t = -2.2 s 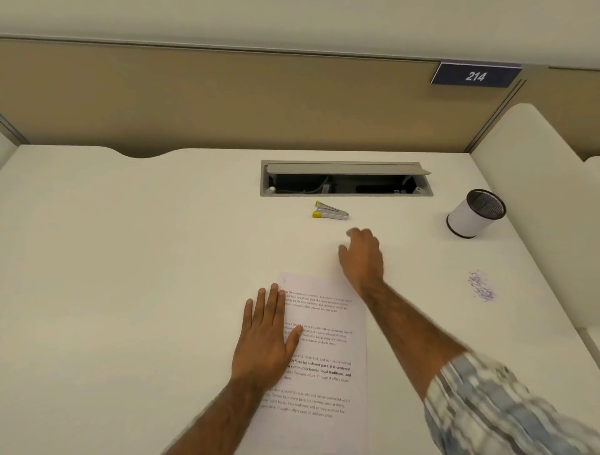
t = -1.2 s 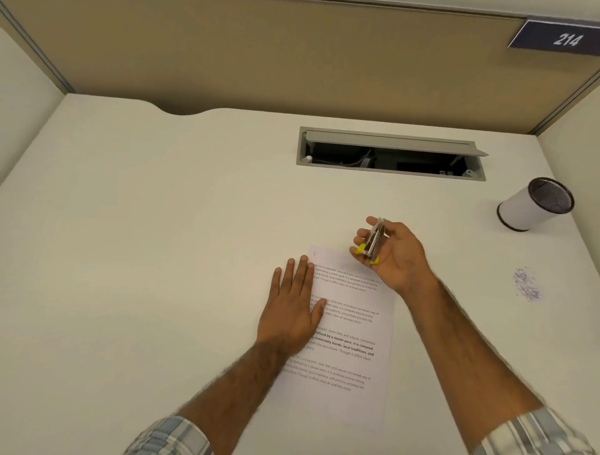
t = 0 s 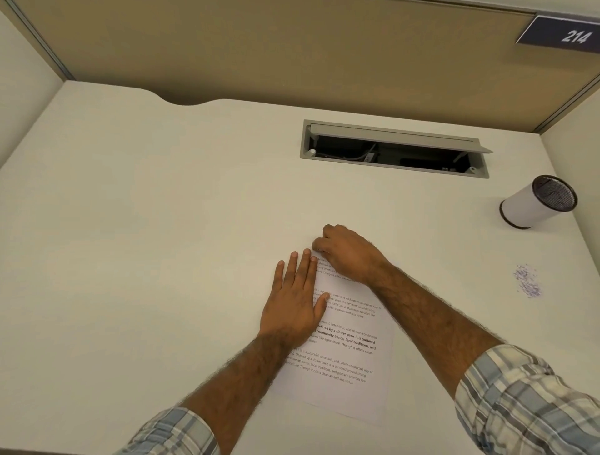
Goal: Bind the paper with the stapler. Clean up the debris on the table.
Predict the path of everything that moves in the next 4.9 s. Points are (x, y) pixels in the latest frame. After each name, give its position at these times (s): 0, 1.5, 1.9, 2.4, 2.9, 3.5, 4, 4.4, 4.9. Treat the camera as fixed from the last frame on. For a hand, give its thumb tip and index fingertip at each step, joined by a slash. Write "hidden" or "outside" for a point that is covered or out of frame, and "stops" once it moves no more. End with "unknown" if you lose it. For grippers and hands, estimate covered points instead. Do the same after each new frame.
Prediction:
small silver and yellow stapler: hidden (360, 243) (364, 226) (366, 179) (362, 184) stops
right hand: (322, 248)/(317, 250) (346, 234)/(344, 231) (368, 207)/(369, 202) (375, 188)/(382, 187) (372, 189)/(376, 184) (357, 247)/(336, 230) (363, 244)/(342, 228) (346, 229)/(342, 230) (344, 233)/(339, 230)

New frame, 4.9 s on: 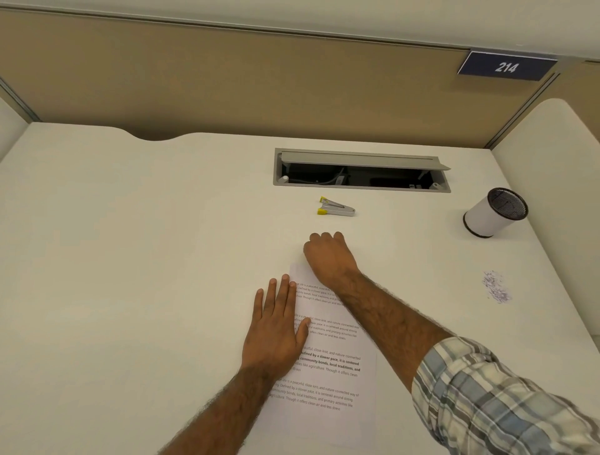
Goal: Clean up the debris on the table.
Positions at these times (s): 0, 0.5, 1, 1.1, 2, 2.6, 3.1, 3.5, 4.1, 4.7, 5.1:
right hand: (321, 256)/(315, 253) (337, 259)/(317, 247) (339, 267)/(320, 249) (340, 258)/(324, 248) (326, 248)/(321, 251) (321, 258)/(320, 254) (337, 262)/(320, 246) (341, 273)/(326, 248) (350, 255)/(335, 245) (338, 265)/(330, 246) (337, 276)/(333, 253)

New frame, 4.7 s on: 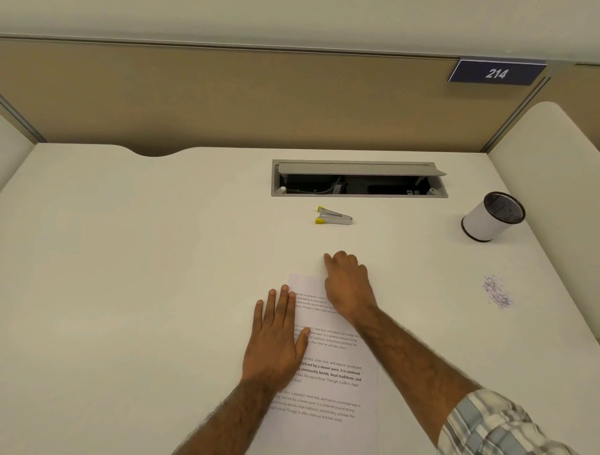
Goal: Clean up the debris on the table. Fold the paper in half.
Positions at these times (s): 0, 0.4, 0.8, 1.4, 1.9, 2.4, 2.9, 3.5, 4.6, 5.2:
printed white paper sheets: (320, 362) (320, 362) (320, 362) (320, 362) (320, 362) (320, 362) (320, 362) (320, 362) (323, 361) (349, 361)
left hand: (303, 327)/(288, 293) (304, 327)/(288, 292) (304, 328)/(289, 293) (305, 326)/(290, 292) (304, 327)/(290, 292) (306, 325)/(290, 293) (306, 324)/(289, 294) (306, 328)/(291, 293) (304, 328)/(289, 293) (302, 300)/(300, 283)
right hand: (337, 274)/(329, 255) (336, 284)/(331, 262) (349, 272)/(332, 258) (352, 256)/(350, 256) (405, 244)/(407, 245) (545, 203)/(545, 211) (541, 192)/(536, 198) (520, 179)/(527, 187) (362, 309)/(377, 296) (400, 335)/(391, 337)

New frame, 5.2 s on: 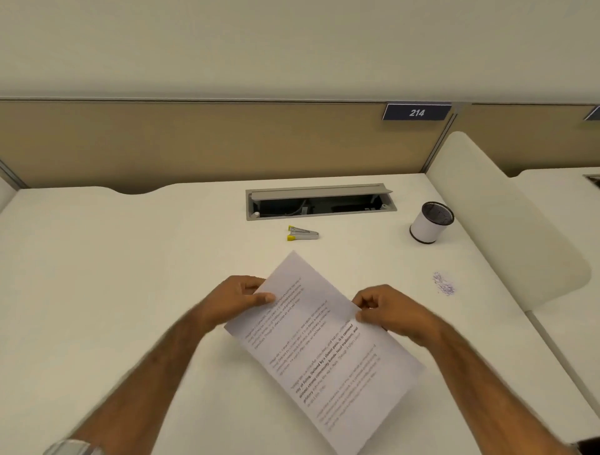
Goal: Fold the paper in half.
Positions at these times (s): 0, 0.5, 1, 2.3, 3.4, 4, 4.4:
printed white paper sheets: (322, 345) (300, 305) (311, 276) (316, 292) (325, 271) (330, 281) (324, 275)
left hand: (278, 295)/(276, 286) (257, 287)/(262, 291) (263, 286)/(261, 272) (269, 278)/(272, 287) (297, 271)/(306, 254) (307, 285)/(306, 268) (302, 266)/(302, 258)
right hand: (359, 316)/(353, 318) (398, 279)/(360, 283) (361, 285)/(360, 274) (364, 285)/(374, 244) (355, 270)/(350, 258) (357, 280)/(353, 265) (361, 281)/(363, 269)

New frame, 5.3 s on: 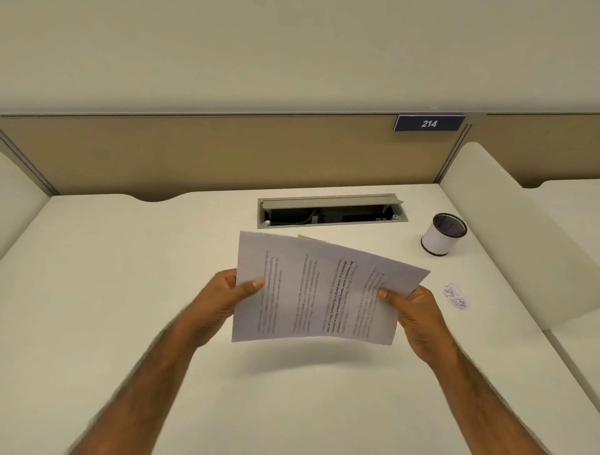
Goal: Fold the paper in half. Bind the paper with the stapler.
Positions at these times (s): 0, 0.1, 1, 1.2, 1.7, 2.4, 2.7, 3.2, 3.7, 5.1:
small silver and yellow stapler: (302, 236) (302, 236) (302, 236) (302, 236) (302, 236) (302, 236) (304, 236) (349, 211) (303, 375) (283, 385)
printed white paper sheets: (322, 291) (322, 285) (314, 307) (309, 308) (297, 308) (289, 301) (290, 301) (301, 285) (319, 269) (327, 279)
left hand: (267, 280)/(272, 275) (277, 289)/(278, 279) (269, 308)/(270, 303) (261, 304)/(265, 296) (250, 306)/(255, 302) (249, 293)/(253, 291) (250, 293)/(255, 291) (258, 281)/(262, 278) (277, 270)/(278, 261) (279, 280)/(281, 272)
right hand: (380, 291)/(378, 277) (379, 289)/(377, 275) (369, 306)/(361, 296) (369, 294)/(358, 285) (349, 290)/(340, 287) (311, 240)/(312, 230) (309, 245)/(310, 240) (352, 227)/(350, 221) (314, 341)/(286, 361) (282, 343)/(275, 345)

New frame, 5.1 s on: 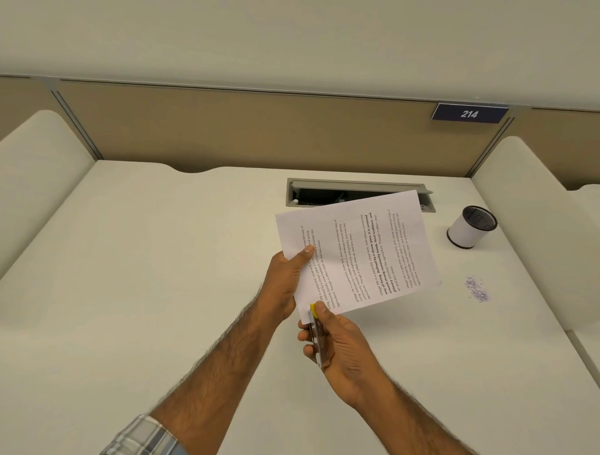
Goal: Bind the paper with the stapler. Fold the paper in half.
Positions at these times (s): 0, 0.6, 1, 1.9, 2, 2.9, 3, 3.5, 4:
small silver and yellow stapler: (318, 336) (319, 339) (319, 333) (362, 222) (357, 210) (344, 209) (344, 209) (344, 209) hidden
printed white paper sheets: (358, 253) (359, 257) (355, 252) (323, 287) (322, 287) (322, 285) (318, 287) (333, 292) (354, 233)
left hand: (312, 250)/(314, 243) (315, 253)/(317, 248) (310, 248)/(311, 243) (289, 274)/(293, 274) (289, 275)/(294, 274) (291, 266)/(293, 271) (290, 263)/(293, 270) (272, 218)/(288, 231) (306, 189)/(317, 191)
right hand: (316, 303)/(305, 307) (315, 307)/(312, 303) (324, 301)/(300, 312) (352, 228)/(356, 223) (350, 219)/(354, 214) (324, 220)/(327, 215) (321, 246)/(323, 238) (363, 265)/(365, 265) (400, 226)/(396, 222)

